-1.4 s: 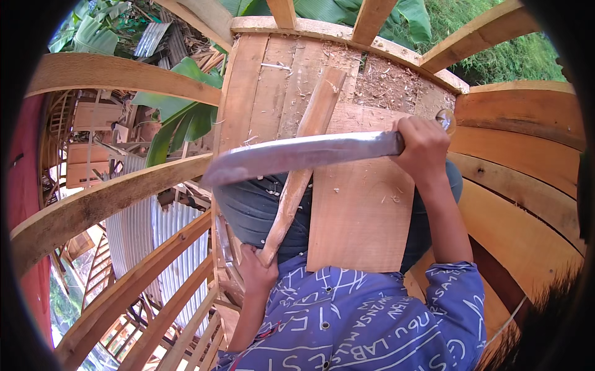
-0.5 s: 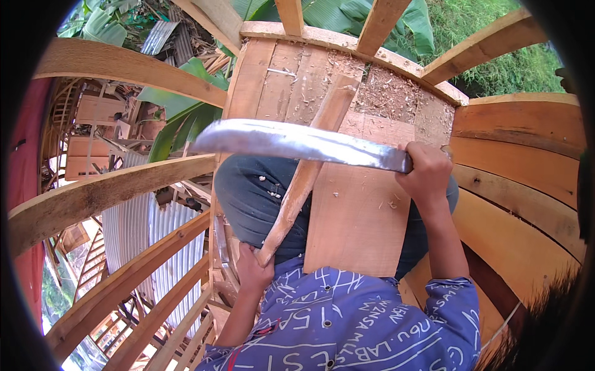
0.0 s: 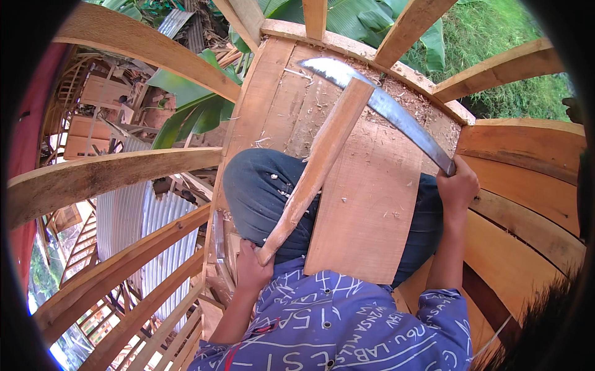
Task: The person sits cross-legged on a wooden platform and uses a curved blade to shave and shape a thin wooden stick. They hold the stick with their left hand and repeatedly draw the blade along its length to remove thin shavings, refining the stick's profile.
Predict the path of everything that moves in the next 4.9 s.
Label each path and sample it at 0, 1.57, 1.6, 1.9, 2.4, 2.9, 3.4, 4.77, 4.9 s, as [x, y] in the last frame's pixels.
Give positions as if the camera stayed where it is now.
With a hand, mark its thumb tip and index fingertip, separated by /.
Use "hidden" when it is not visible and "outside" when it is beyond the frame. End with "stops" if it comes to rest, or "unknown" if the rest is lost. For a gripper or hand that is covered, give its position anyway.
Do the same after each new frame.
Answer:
curved steel machete: [392, 111] [339, 146] [352, 118] [323, 175] [324, 181] [332, 173] [332, 172] [313, 152] [318, 146]
long thin wooden stick: [316, 171] [328, 177] [328, 176] [328, 172] [327, 168] [331, 174] [333, 174] [309, 172] [309, 171]
left hand: [273, 252]/[255, 242] [281, 257]/[261, 246] [281, 256]/[261, 246] [280, 257]/[260, 246] [278, 257]/[258, 246] [280, 257]/[259, 246] [277, 255]/[258, 244] [256, 247]/[260, 248] [257, 247]/[261, 248]
right hand: [446, 167]/[451, 168] [425, 161]/[428, 160] [436, 156]/[439, 155] [399, 178]/[401, 171] [399, 167]/[404, 168] [408, 163]/[414, 163] [406, 161]/[412, 162] [385, 174]/[390, 171] [390, 158]/[395, 154]

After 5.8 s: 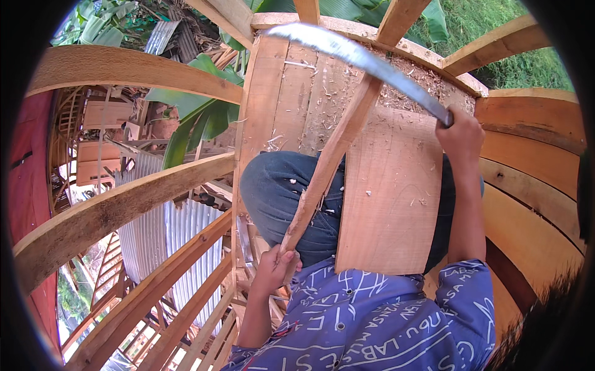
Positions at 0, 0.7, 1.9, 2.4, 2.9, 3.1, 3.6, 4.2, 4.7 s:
curved steel machete: [377, 67] [356, 93] [330, 113] [346, 95] [331, 109] [338, 109] [356, 76] [339, 95] [331, 125]
right hand: [442, 115]/[448, 116] [429, 121]/[434, 120] [400, 143]/[406, 140] [418, 132]/[422, 129] [403, 132]/[408, 131] [411, 123]/[415, 121] [420, 113]/[425, 113] [416, 125]/[419, 126] [408, 127]/[411, 122]

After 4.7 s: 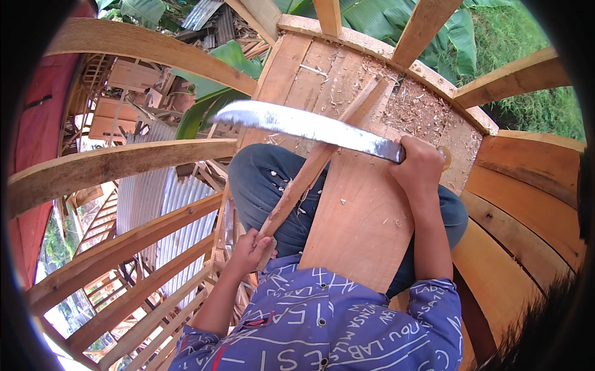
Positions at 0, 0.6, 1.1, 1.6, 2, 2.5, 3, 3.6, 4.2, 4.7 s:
curved steel machete: [327, 131] [322, 122] [350, 92] [310, 139] [310, 151] [350, 102] [324, 129] [371, 85] [375, 81] [345, 111]
long thin wooden stick: [314, 165] [315, 160] [319, 162] [319, 168] [321, 173] [329, 169] [330, 170] [331, 166] [328, 164] [315, 164]
left hand: [270, 238]/[267, 242] [275, 237]/[269, 241] [278, 239]/[270, 242] [278, 241]/[271, 243] [277, 243]/[272, 242] [280, 239]/[274, 239] [277, 243]/[273, 241] [282, 239]/[275, 240] [279, 237]/[273, 239] [275, 238]/[267, 239]
right hand: [402, 147]/[406, 144] [401, 150]/[409, 151] [412, 147]/[418, 144] [386, 151]/[391, 146] [388, 157]/[391, 151] [418, 153]/[422, 147] [404, 163]/[406, 154] [428, 142]/[432, 139] [432, 135]/[437, 134] [419, 144]/[421, 139]

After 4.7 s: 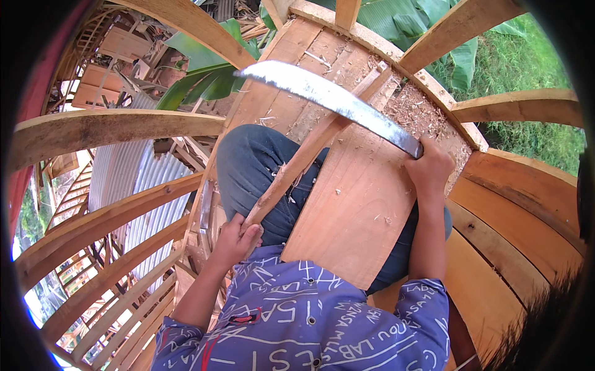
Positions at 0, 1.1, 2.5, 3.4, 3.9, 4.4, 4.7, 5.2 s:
curved steel machete: [346, 104] [398, 73] [373, 85] [377, 85] [331, 128] [436, 65] [352, 113] [346, 129]
long thin wooden stick: [308, 153] [308, 156] [298, 172] [307, 173] [359, 127] [354, 142] [389, 126] [359, 144]
left hand: [259, 226]/[249, 226] [266, 223]/[257, 225] [246, 237]/[238, 228] [258, 235]/[244, 226] [307, 218]/[293, 206] [297, 250]/[288, 245] [326, 226]/[311, 211] [303, 243]/[286, 231]
right hand: [415, 148]/[418, 144] [433, 141]/[437, 140] [429, 143]/[435, 137] [423, 139]/[429, 138] [405, 146]/[410, 154] [451, 140]/[453, 146] [424, 146]/[426, 154] [422, 142]/[425, 151]

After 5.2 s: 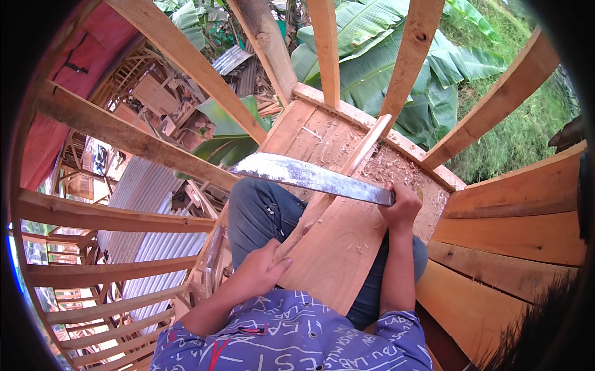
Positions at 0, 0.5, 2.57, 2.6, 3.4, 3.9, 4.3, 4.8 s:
curved steel machete: [327, 182] [320, 174] [352, 166] [339, 175] [311, 199] [332, 172] [324, 179] [315, 181]
long thin wooden stick: [333, 188] [343, 183] [336, 198] [330, 197] [307, 209] [307, 213] stops
left hand: [289, 261]/[277, 255] [313, 253]/[307, 254] [281, 257]/[277, 247] [278, 257]/[274, 247] [248, 267]/[245, 257] [246, 269]/[247, 259] [246, 269]/[248, 259] [244, 271]/[244, 263]
right hand: [388, 186]/[392, 193] [378, 191]/[382, 196] [397, 189]/[400, 191] [392, 189]/[395, 192] [367, 200]/[371, 202] [386, 195]/[388, 196] [377, 195]/[382, 195] [370, 197]/[374, 197]

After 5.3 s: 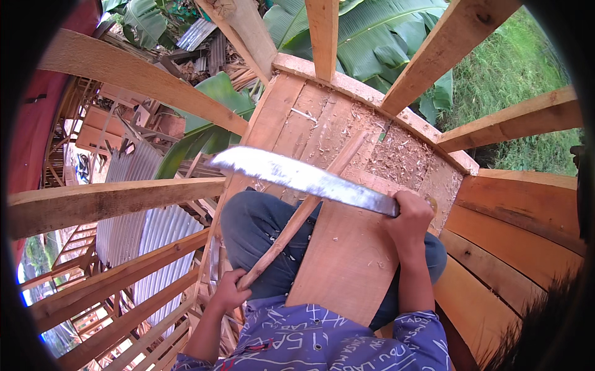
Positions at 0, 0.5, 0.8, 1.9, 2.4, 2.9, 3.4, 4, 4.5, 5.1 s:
curved steel machete: [321, 183] [326, 173] [366, 146] [364, 155] [412, 127] [360, 147] [315, 212] [336, 175] [327, 193] [359, 160]
long thin wooden stick: [303, 212] [303, 212] [304, 214] [297, 211] [296, 204] [295, 207] [297, 202] [300, 208] [301, 208] [307, 207]
right hand: [392, 197]/[396, 202] [396, 196]/[399, 199] [419, 191]/[421, 194] [425, 193]/[429, 196] [439, 188]/[443, 190] [413, 187]/[417, 188] [380, 198]/[386, 200] [403, 189]/[407, 191] [399, 195]/[403, 198] [419, 192]/[422, 194]

